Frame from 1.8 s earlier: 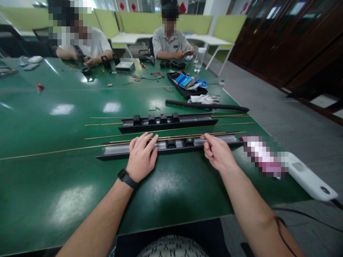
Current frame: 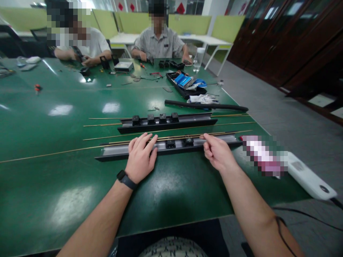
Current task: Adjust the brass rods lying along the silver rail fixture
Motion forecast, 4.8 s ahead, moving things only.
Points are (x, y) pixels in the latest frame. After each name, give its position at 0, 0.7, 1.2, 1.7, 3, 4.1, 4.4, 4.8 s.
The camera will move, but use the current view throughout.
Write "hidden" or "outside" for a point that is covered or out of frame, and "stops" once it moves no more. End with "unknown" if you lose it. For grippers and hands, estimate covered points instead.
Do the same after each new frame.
long thin brass rod: (125, 145) (127, 144) (128, 144) (129, 143) (134, 142) (135, 143) stops

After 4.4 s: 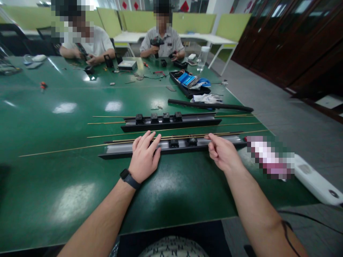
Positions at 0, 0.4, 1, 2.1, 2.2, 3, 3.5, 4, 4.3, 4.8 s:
long thin brass rod: (138, 141) (140, 141) (142, 141) (144, 142) stops

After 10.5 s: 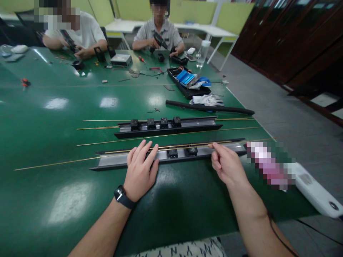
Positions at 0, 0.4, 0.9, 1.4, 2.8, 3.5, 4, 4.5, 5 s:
long thin brass rod: (146, 152) (147, 152) (148, 152) (150, 151) (156, 150) (158, 149) (160, 149) stops

